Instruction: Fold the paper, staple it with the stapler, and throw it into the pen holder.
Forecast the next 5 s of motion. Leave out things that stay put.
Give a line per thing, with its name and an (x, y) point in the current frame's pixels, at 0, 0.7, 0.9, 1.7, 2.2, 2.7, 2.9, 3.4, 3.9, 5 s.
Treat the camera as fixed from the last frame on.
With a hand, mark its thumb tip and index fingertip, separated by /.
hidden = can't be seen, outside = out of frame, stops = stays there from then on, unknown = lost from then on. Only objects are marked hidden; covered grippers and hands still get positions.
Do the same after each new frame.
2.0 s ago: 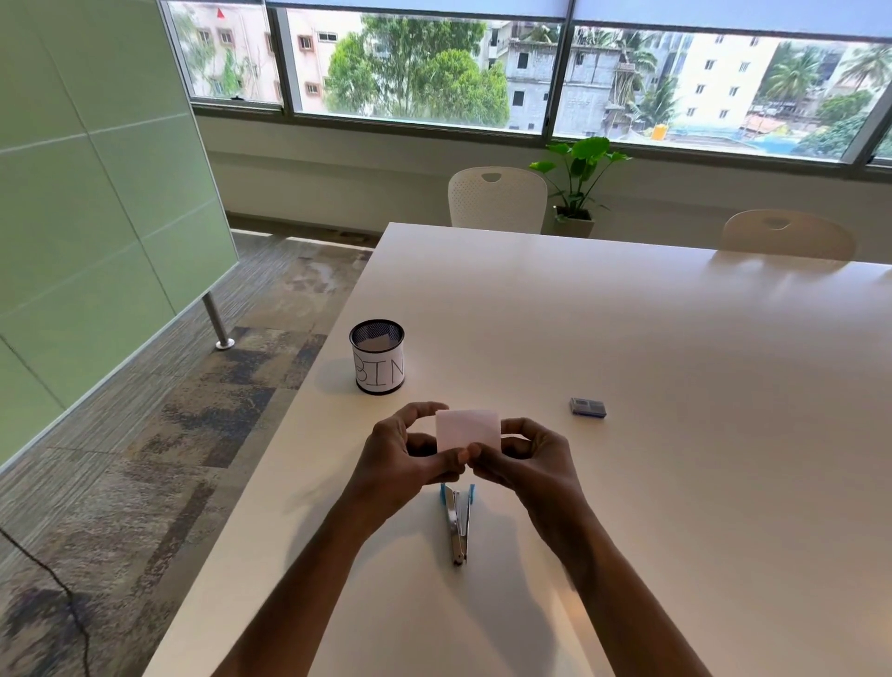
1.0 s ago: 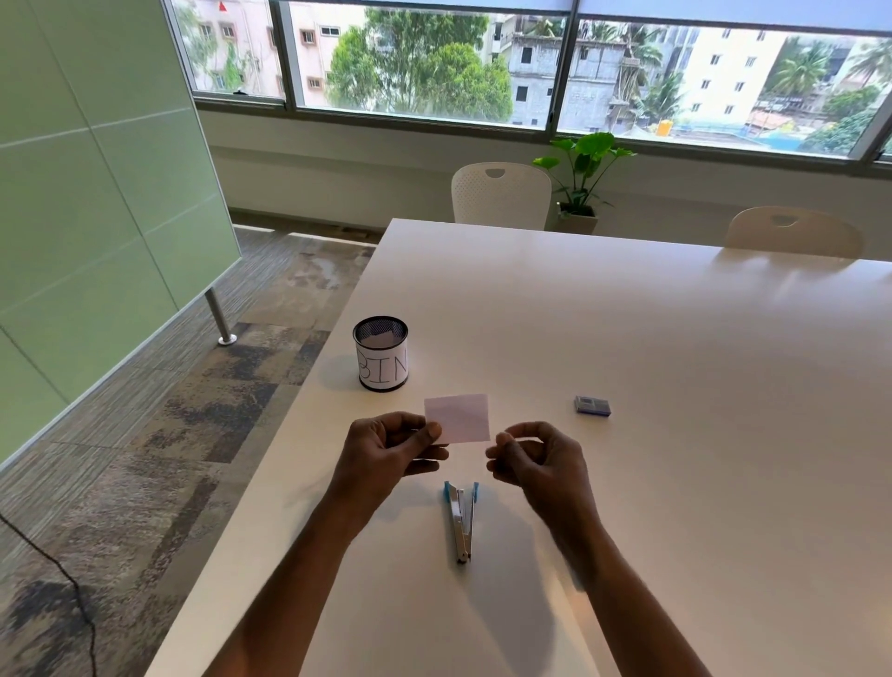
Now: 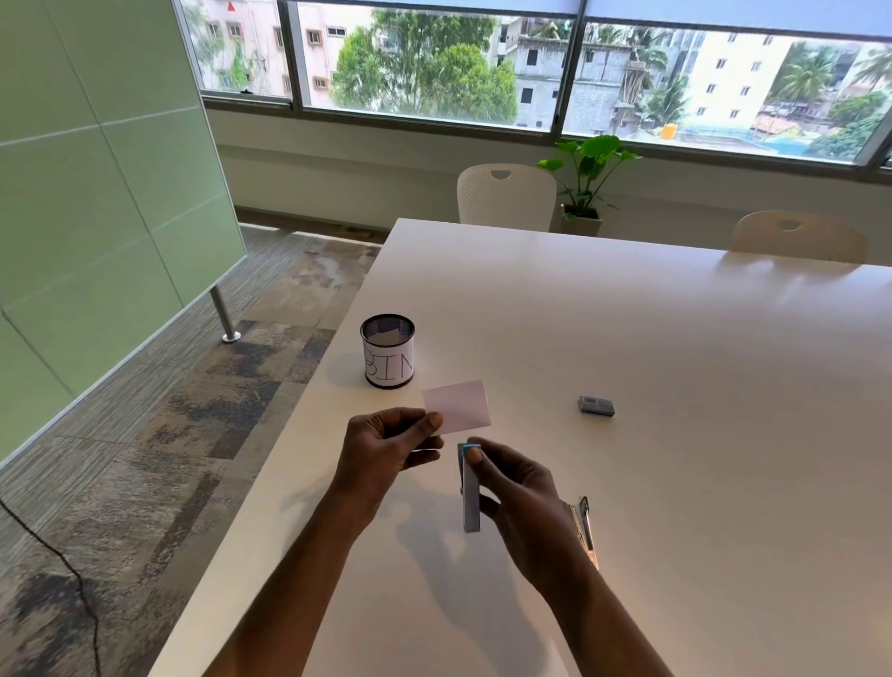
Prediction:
small folded pale paper: (457, 406) (470, 420) (471, 421) (468, 416) (454, 408) (453, 414) (454, 414) (479, 418) (495, 408) (473, 408)
metal stapler with blue tips: (470, 487) (478, 469) (481, 470) (479, 463) (481, 516) (458, 502) (456, 500) (461, 519) stops
left hand: (435, 419)/(435, 409) (447, 434)/(446, 425) (450, 433)/(449, 424) (447, 429)/(446, 418) (433, 420)/(432, 409) (432, 425)/(430, 415) (432, 425)/(431, 416) (456, 429)/(455, 420) (462, 421)/(446, 406) (482, 423)/(477, 406)
right hand: (472, 457)/(462, 445) (474, 420)/(456, 428) (476, 420)/(462, 422) (483, 416)/(459, 421) (457, 459)/(476, 471) (436, 477)/(468, 484) (431, 480)/(468, 481) (474, 435)/(465, 427) (495, 417)/(497, 413) (502, 421)/(494, 416)

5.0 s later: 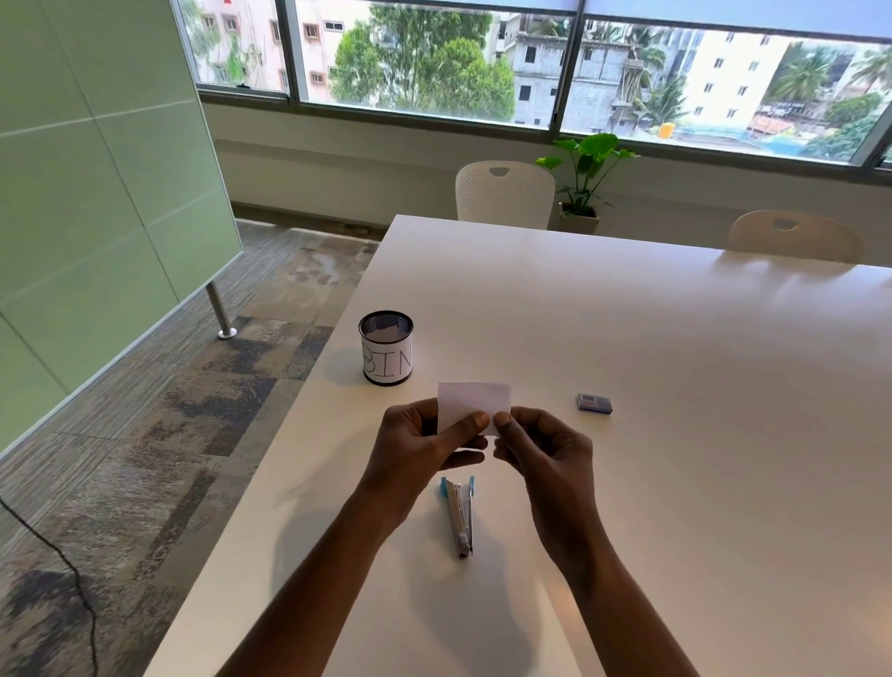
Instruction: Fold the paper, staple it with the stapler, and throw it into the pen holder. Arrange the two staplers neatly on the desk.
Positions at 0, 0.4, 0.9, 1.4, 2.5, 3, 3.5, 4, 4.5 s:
small folded pale paper: (474, 405) (478, 409) (473, 389) (433, 308) (382, 331) stops
metal stapler with blue tips: (460, 516) (460, 516) (460, 516) (460, 516) (460, 516) (460, 516) (460, 516) (460, 516) (462, 497)
metal stapler with black tips: (577, 530) (577, 530) (577, 530) (577, 530) (577, 530) (577, 530) (577, 530) (577, 530) (574, 496)
left hand: (482, 420)/(477, 403) (474, 418)/(473, 406) (448, 388)/(457, 388) (425, 406)/(408, 392) (427, 403)/(404, 385) (426, 402)/(404, 383) (426, 395)/(409, 377) (499, 499)/(465, 435) (483, 540)/(472, 459)
right hand: (502, 418)/(494, 413) (501, 423)/(492, 418) (500, 398)/(489, 393) (463, 313)/(455, 301) (403, 327)/(384, 326) (409, 307)/(398, 301) (495, 335)/(491, 328) (555, 489)/(571, 462) (551, 493)/(570, 473)

